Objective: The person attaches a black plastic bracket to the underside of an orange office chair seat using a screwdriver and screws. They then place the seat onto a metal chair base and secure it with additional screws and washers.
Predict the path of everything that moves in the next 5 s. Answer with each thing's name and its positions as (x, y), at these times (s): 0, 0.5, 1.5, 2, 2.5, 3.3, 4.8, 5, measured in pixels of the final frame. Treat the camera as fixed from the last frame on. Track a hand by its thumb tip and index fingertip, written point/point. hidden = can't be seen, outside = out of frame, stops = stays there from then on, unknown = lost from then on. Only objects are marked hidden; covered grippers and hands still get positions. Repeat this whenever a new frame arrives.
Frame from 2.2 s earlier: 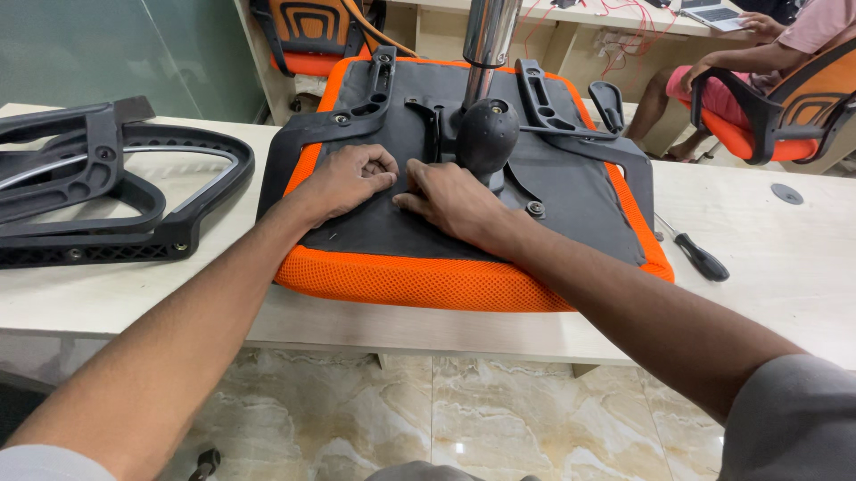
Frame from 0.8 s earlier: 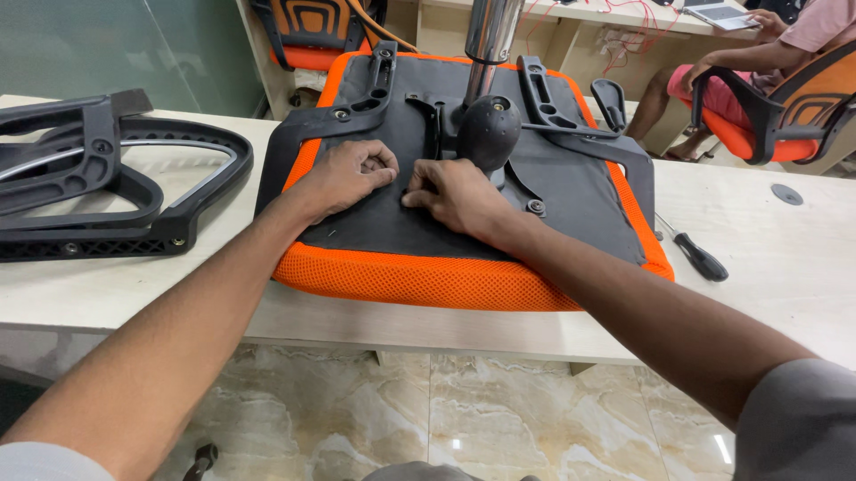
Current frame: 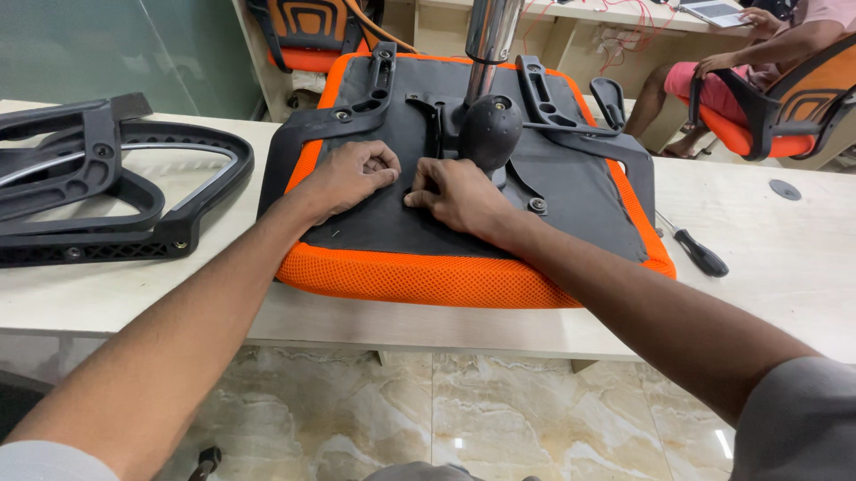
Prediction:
left hand: (394, 178)/(395, 173) (394, 176)/(394, 173) (393, 177)/(393, 172) (394, 179)/(393, 174) (394, 178)/(394, 174) (392, 178)/(392, 174) (722, 273)/(734, 267) (761, 295)/(758, 291)
right hand: (407, 201)/(424, 195) (401, 201)/(426, 193) (402, 202)/(422, 192) (406, 203)/(419, 192) (410, 206)/(421, 198) (411, 204)/(413, 194) (721, 287)/(709, 284) (767, 306)/(757, 311)

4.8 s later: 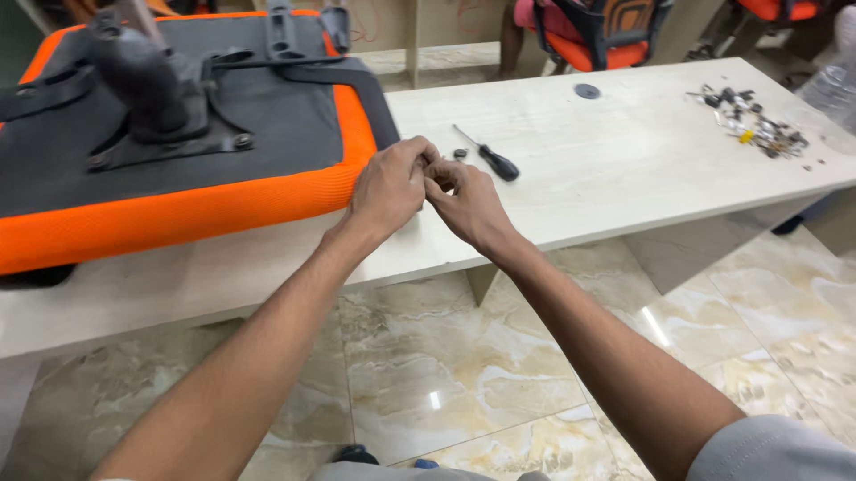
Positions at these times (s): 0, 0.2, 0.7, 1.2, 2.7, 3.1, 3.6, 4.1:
black-handled screwdriver: (490, 156) (490, 156) (511, 156) (525, 127) (36, 19) (52, 27) (39, 9) outside
left hand: (417, 164)/(432, 157) (498, 184)/(502, 182) (496, 185)/(495, 183) (501, 203)/(490, 190) (67, 130)/(84, 124) (71, 124)/(92, 122) (119, 126)/(121, 128) (100, 113)/(104, 114)
right hand: (420, 178)/(423, 179) (504, 192)/(507, 201) (516, 185)/(527, 158) (530, 118)/(539, 127) outside outside outside outside

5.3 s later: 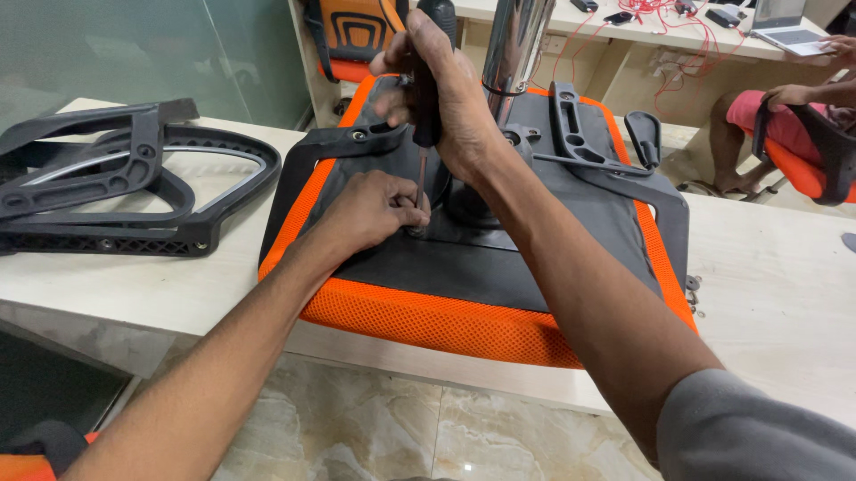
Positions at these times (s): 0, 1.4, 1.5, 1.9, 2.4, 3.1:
right hand: (413, 22)/(395, 73) (383, 18)/(393, 67) (375, 24)/(394, 64) (382, 13)/(380, 46) (382, 15)/(399, 56) (382, 20)/(396, 59)

